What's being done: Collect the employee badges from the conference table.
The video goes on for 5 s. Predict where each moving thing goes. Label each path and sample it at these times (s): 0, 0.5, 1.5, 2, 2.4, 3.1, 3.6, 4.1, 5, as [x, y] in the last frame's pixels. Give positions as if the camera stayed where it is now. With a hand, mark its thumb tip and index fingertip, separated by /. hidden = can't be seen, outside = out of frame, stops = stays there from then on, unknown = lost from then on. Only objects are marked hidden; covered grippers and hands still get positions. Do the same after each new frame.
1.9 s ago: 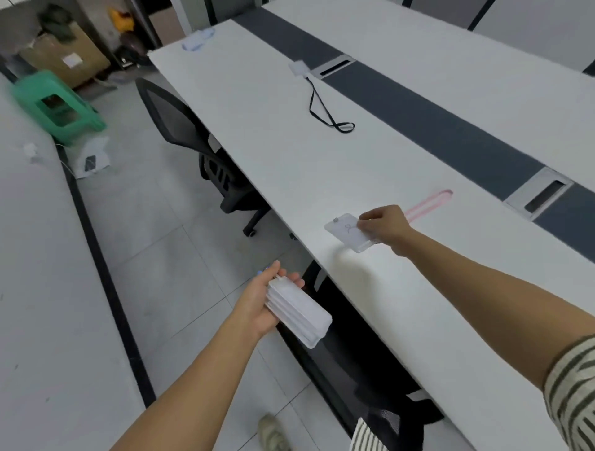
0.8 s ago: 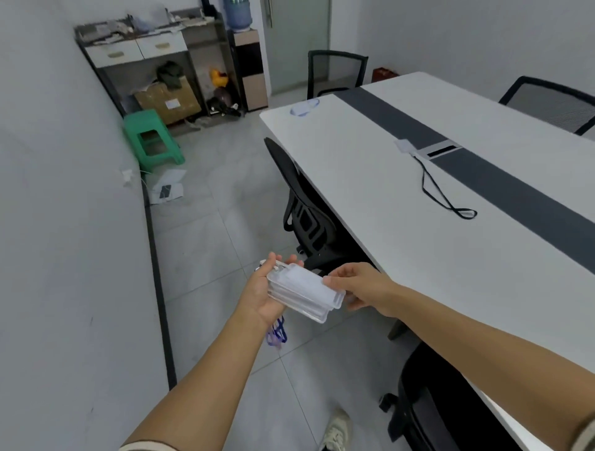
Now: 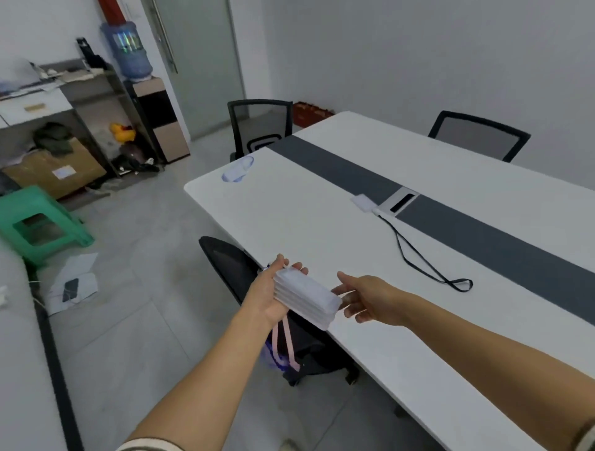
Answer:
stack of white badges with lanyards: [307, 299] [307, 232] [314, 237] [287, 233] [195, 287] [98, 275] [45, 213] [48, 167] [166, 135]
badge with pink lanyard: [310, 290] [310, 226] hidden hidden hidden hidden hidden hidden hidden
badge with black lanyard: [363, 203] [363, 203] [354, 205] [317, 193] [195, 185] [79, 208] [37, 172] [61, 165] [175, 141]
left hand: [288, 256]/[291, 265] [296, 202]/[299, 206] [307, 219]/[308, 221] [280, 209]/[278, 212] [175, 252]/[181, 256] [73, 249]/[73, 252] [14, 190]/[22, 185] [30, 146]/[26, 148] [167, 124]/[163, 123]
right hand: [338, 274]/[334, 298] [360, 221]/[361, 227] [360, 202]/[361, 203] [317, 182]/[316, 172] [198, 171]/[197, 153] [76, 193]/[78, 186] [36, 157]/[37, 151] [58, 155]/[72, 158] [216, 146]/[221, 152]

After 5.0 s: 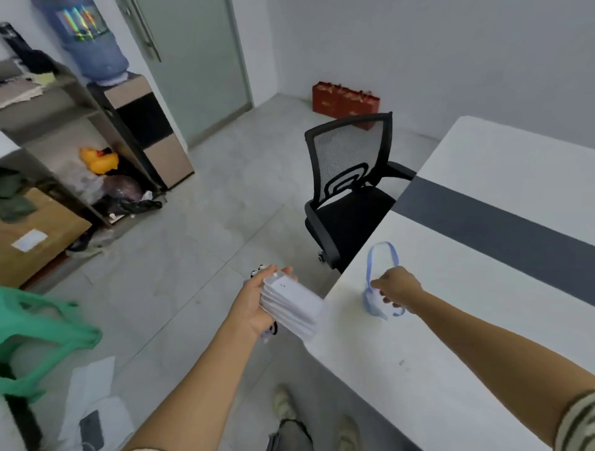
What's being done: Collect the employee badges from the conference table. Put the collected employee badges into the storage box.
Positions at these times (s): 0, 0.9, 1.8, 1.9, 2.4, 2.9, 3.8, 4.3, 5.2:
stack of white badges with lanyards: [292, 305] [295, 221] [156, 162] [140, 149] [27, 94] outside outside outside outside
badge with light blue lanyard: [381, 301] [376, 257] [233, 203] [221, 193] hidden hidden hidden hidden hidden
left hand: [280, 269]/[279, 276] [309, 218]/[300, 223] [192, 176]/[192, 180] [176, 165]/[181, 169] [80, 121]/[92, 129] [40, 98]/[45, 104] outside outside outside
right hand: [372, 283]/[379, 291] [372, 227]/[375, 233] [232, 187]/[241, 185] [221, 175]/[227, 176] [127, 131]/[128, 140] [61, 91]/[68, 99] outside outside outside

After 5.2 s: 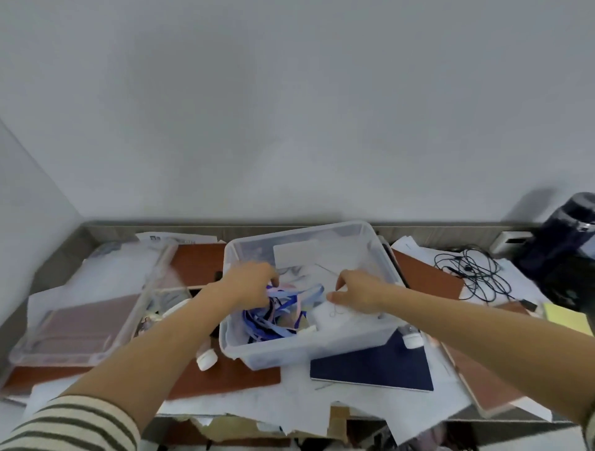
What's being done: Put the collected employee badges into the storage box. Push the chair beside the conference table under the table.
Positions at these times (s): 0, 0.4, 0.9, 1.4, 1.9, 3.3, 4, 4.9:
stack of white badges with lanyards: [337, 313] [324, 322] [351, 319] [340, 351] [340, 351] hidden hidden hidden
left hand: [267, 298]/[276, 282] [306, 295]/[304, 303] [330, 306]/[328, 306] [350, 269]/[346, 280] outside unknown
right hand: [326, 294]/[340, 290] [351, 252]/[349, 248] [390, 260]/[387, 280] [429, 258]/[427, 259] outside unknown

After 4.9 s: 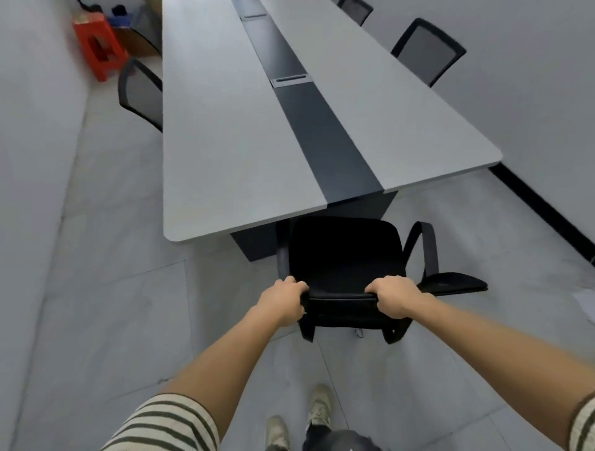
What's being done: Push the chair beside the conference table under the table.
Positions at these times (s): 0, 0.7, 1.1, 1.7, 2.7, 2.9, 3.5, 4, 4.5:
black mesh office chair: [351, 279] [364, 336] [368, 307] [373, 258] [294, 238] stops
black mesh office chair: [142, 93] [142, 93] [142, 93] [142, 93] [142, 93] [142, 93] [142, 93] [123, 94] [143, 95]
left hand: [298, 303]/[306, 286] [305, 355]/[316, 347] [314, 324]/[325, 317] [343, 287]/[349, 271] [31, 233]/[39, 228] [30, 207]/[37, 202] [18, 125]/[25, 125] [55, 76]/[64, 77] [109, 68]/[120, 66]
right hand: [382, 299]/[365, 301] [408, 383]/[395, 381] [413, 334]/[404, 339] [422, 268]/[409, 264] [115, 200]/[114, 199] [109, 179]/[112, 177] [92, 112]/[96, 114] [107, 81]/[120, 75] [128, 93]/[141, 90]

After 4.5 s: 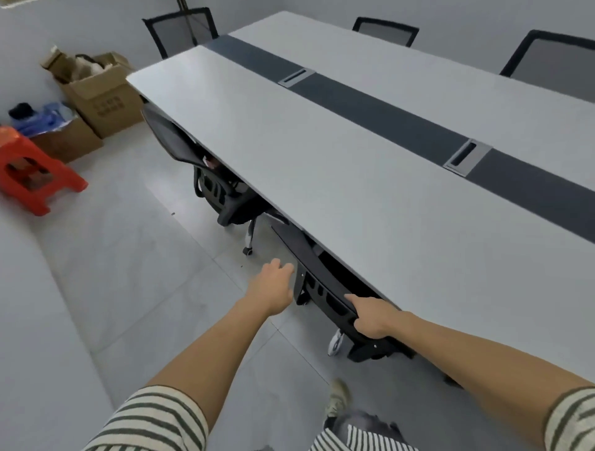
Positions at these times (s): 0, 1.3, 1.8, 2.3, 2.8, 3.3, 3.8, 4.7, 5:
black mesh office chair: [330, 288] [296, 345] [326, 309] [333, 282] [288, 249] stops
black mesh office chair: [205, 172] [205, 172] [205, 172] [205, 172] [205, 172] [176, 146] [183, 149] [131, 182] [134, 203]
left hand: [288, 284]/[291, 265] [212, 343]/[228, 329] [274, 279]/[276, 263] [280, 233]/[284, 226] [155, 162]/[162, 161] [124, 129]/[130, 128] [133, 120]/[140, 118] [95, 150]/[100, 152] [104, 166]/[110, 167]
right hand: [361, 319]/[346, 290] [263, 443]/[263, 385] [351, 357]/[341, 327] [338, 316]/[344, 295] [208, 178]/[218, 171] [157, 139]/[174, 131] [176, 152]/[182, 141] [79, 192]/[113, 191] [124, 199]/[143, 202]

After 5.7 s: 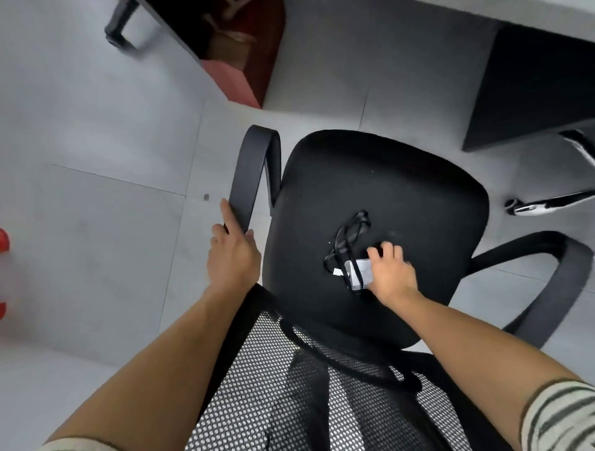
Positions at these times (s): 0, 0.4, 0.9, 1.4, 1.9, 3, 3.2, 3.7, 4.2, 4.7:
badge with black lanyard: [361, 273] [355, 270] [339, 378] hidden hidden hidden hidden hidden hidden hidden
black mesh office chair: [363, 302] [352, 297] [356, 394] outside [357, 410] [361, 134] [356, 131] [372, 129] [372, 129] hidden
left hand: [247, 231]/[220, 201] [242, 238]/[224, 205] [238, 317]/[238, 352] outside/[143, 450] outside [261, 46]/[239, 64] outside/[240, 16] unknown
right hand: [374, 288]/[375, 256] [380, 276]/[370, 261] [398, 275]/[384, 277] outside outside [515, 164]/[501, 105] [493, 139]/[482, 82] outside unknown

